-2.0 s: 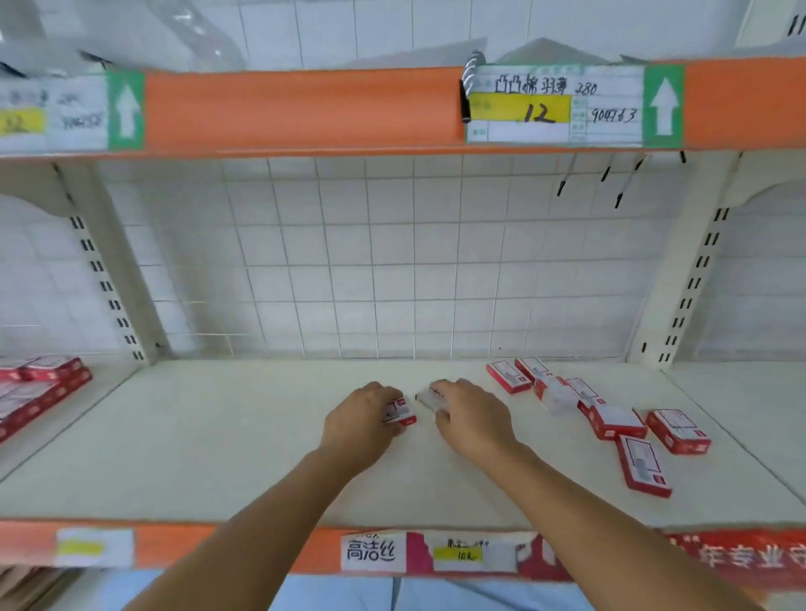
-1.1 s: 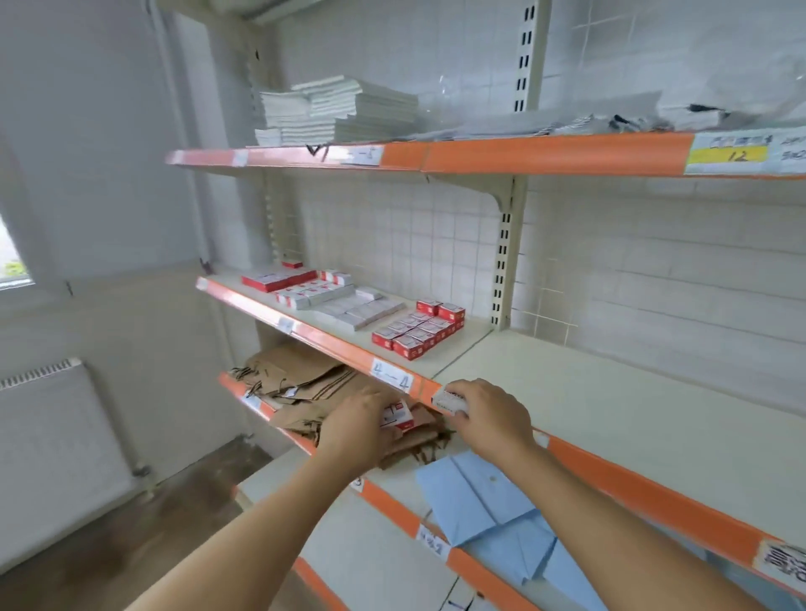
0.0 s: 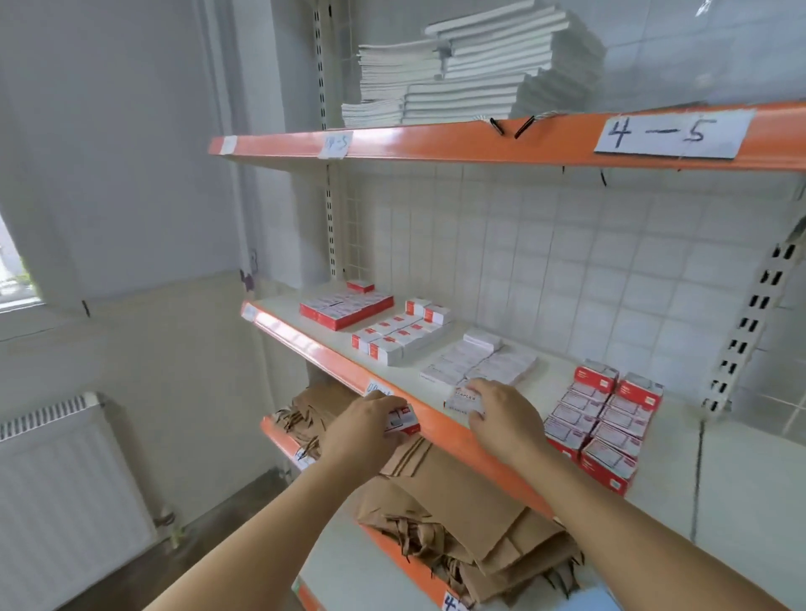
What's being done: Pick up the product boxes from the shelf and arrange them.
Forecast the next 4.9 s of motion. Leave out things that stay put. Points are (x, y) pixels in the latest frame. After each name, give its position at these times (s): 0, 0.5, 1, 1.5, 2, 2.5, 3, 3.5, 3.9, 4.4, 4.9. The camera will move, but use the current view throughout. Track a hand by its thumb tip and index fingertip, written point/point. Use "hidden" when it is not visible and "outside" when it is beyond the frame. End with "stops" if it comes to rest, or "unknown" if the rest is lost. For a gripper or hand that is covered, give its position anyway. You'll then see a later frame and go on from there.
flat red and white staple box: (402, 420) (434, 352) (459, 338) (448, 329) (411, 322) (356, 309) (327, 286) (358, 281) (362, 280) (356, 279) (350, 277)
white staple box: (463, 401) (497, 364) (517, 350) stops
left hand: (404, 426)/(409, 394) (444, 366)/(454, 346) (471, 357)/(482, 323) (461, 350)/(474, 318) (430, 344)/(445, 309) (360, 323)/(369, 305) (336, 299)/(347, 281) (350, 284)/(358, 270) (351, 283)/(360, 270) (367, 291)/(382, 279) (429, 359)/(461, 343)
right hand: (476, 406)/(465, 378) (505, 372)/(507, 345) (528, 354)/(528, 331) (523, 354)/(522, 328) (436, 337)/(436, 320) (383, 320)/(381, 305) (343, 298)/(353, 284) (382, 295)/(390, 285) (384, 294)/(392, 284) (381, 297)/(396, 282) (449, 379)/(494, 364)

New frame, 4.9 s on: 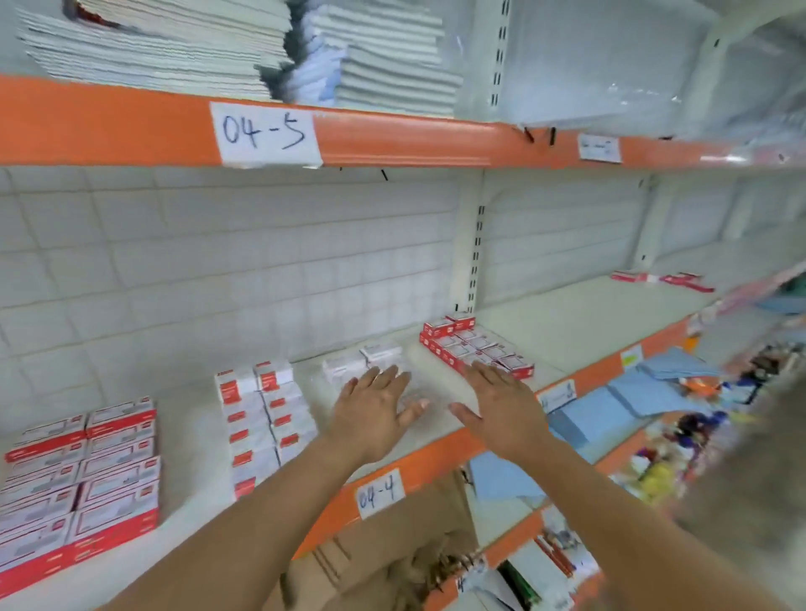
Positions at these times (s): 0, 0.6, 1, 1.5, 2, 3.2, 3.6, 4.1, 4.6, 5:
flat red and white staple box: hidden (624, 277) (624, 277) (624, 277) (624, 277) (632, 286) (628, 296) (635, 319) (683, 422) (652, 492)
small white box with orange marks: hidden hidden (651, 277) (651, 277) (651, 277) (642, 284) (638, 292) (638, 309) (658, 385) (617, 430)
left hand: (422, 398)/(408, 365) (677, 402)/(650, 373) (707, 348)/(689, 329) (710, 316)/(694, 303) (685, 293)/(665, 283) (639, 285)/(627, 278) (635, 294)/(624, 289) (647, 317)/(632, 310) (701, 415)/(678, 406) (669, 480)/(646, 472)
right hand: (449, 397)/(460, 356) (680, 405)/(691, 375) (717, 352)/(729, 332) (729, 316)/(735, 300) (708, 288)/(703, 275) (648, 281)/(638, 271) (646, 288)/(631, 280) (650, 306)/(633, 295) (673, 382)/(651, 368) (635, 427)/(609, 413)

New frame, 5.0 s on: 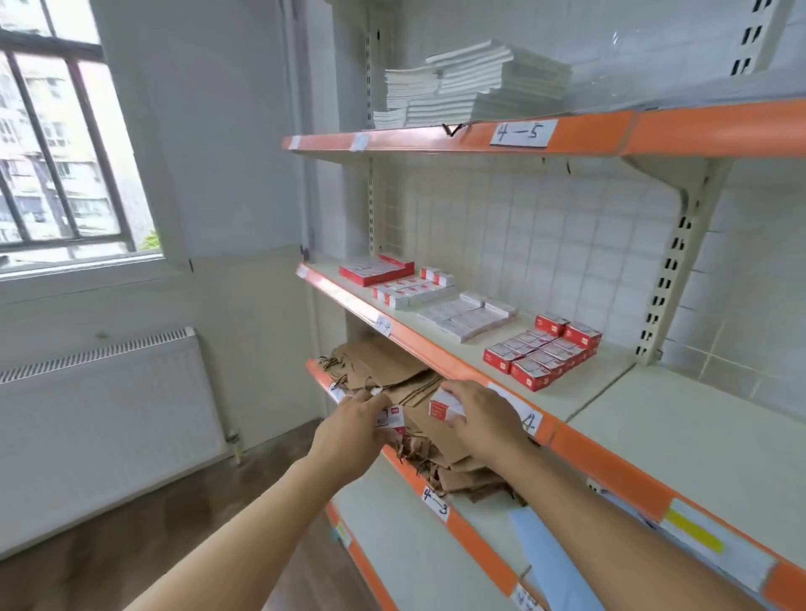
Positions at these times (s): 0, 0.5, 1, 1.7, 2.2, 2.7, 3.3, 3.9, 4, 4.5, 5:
flat red and white staple box: (389, 417) (365, 344) (341, 302) (385, 273) (390, 265) (374, 257) (369, 252) (374, 251) (373, 250) (369, 251) hidden
small white box with orange marks: (445, 404) (406, 334) (380, 295) (415, 279) stops
left hand: (395, 420)/(393, 398) (369, 345)/(369, 330) (341, 303)/(349, 290) (388, 277)/(393, 267) (394, 270)/(402, 258) (379, 266)/(387, 252) (371, 257)/(379, 246) (378, 256)/(387, 252) (381, 255)/(389, 252) (404, 272)/(419, 271) (438, 347)/(463, 349)
right hand: (445, 407)/(439, 374) (404, 335)/(402, 316) (377, 296)/(382, 280) (414, 280)/(421, 268) (411, 271)/(419, 262) (381, 262)/(385, 251) (379, 258)/(381, 252) (383, 255)/(389, 248) (383, 255)/(393, 249) (415, 283)/(432, 280) (449, 372)/(480, 376)

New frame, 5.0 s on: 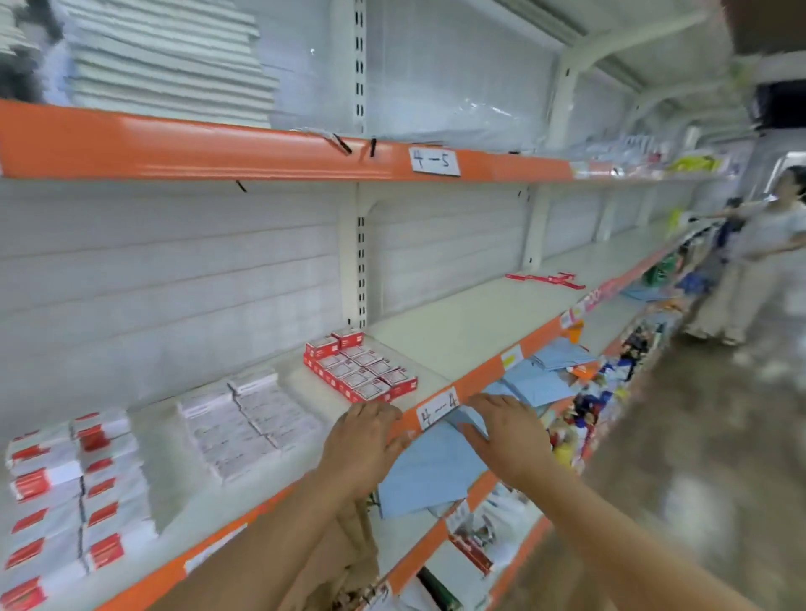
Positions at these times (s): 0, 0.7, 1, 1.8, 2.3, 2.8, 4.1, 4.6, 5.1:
thick red and white box: hidden hidden (555, 281) (555, 281) (555, 281) (556, 280) (544, 325) (574, 404) (502, 457)
flat red and white staple box: hidden (574, 285) (574, 285) (574, 285) (574, 285) (568, 283) (544, 307) (547, 370) (466, 409)
left hand: (411, 424)/(404, 406) (546, 341)/(541, 333) (565, 327)/(560, 319) (592, 290)/(582, 286) (566, 281)/(562, 271) (557, 281)/(560, 272) (553, 320)/(540, 308) (589, 400)/(565, 380) (515, 449)/(488, 426)
right hand: (459, 418)/(461, 395) (571, 345)/(573, 336) (591, 325)/(592, 317) (611, 285)/(607, 282) (576, 284)/(579, 281) (573, 280)/(564, 277) (551, 305)/(538, 298) (556, 365)/(541, 360) (476, 399)/(454, 396)

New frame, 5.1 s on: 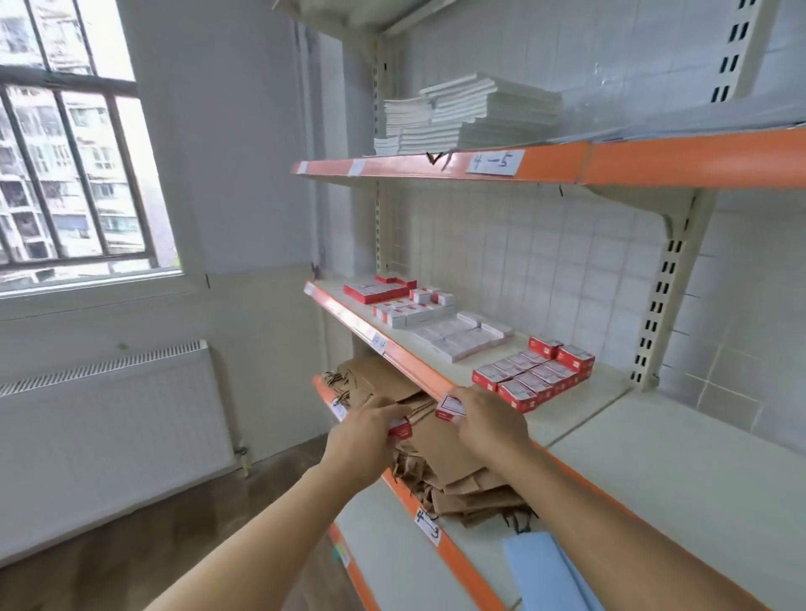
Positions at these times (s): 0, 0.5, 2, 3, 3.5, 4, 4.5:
thick red and white box: (398, 428) (338, 367) (372, 278) (388, 278) (418, 310) (464, 333) (510, 326)
flat red and white staple box: (451, 408) (372, 351) (397, 286) stops
left hand: (395, 425)/(414, 403) (337, 363)/(349, 346) (368, 276)/(379, 265) (388, 278)/(399, 258) (417, 304)/(432, 290) (453, 339)/(461, 323) (501, 319)/(511, 316)
right hand: (457, 408)/(449, 384) (374, 350)/(368, 331) (391, 284)/(399, 273) (391, 281)/(393, 271) (418, 313)/(424, 305) (478, 334)/(484, 334) (503, 333)/(518, 331)

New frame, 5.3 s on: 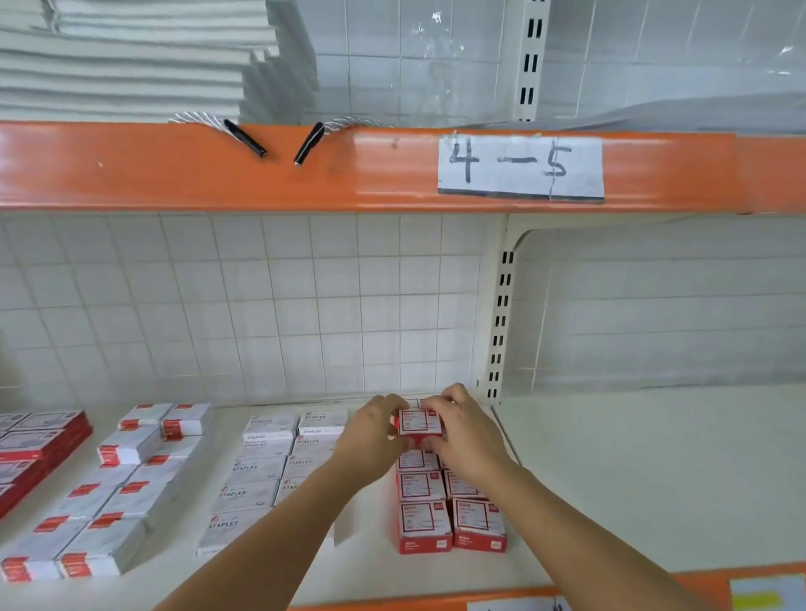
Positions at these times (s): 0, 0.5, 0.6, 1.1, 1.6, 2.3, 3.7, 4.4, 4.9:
left hand: (413, 435)/(411, 407) (424, 422)/(423, 390) (437, 418)/(433, 386) (612, 476)/(596, 433) outside outside outside outside outside
right hand: (420, 429)/(416, 395) (426, 424)/(430, 399) (437, 418)/(445, 393) (677, 486)/(696, 449) outside outside outside outside outside/(744, 610)

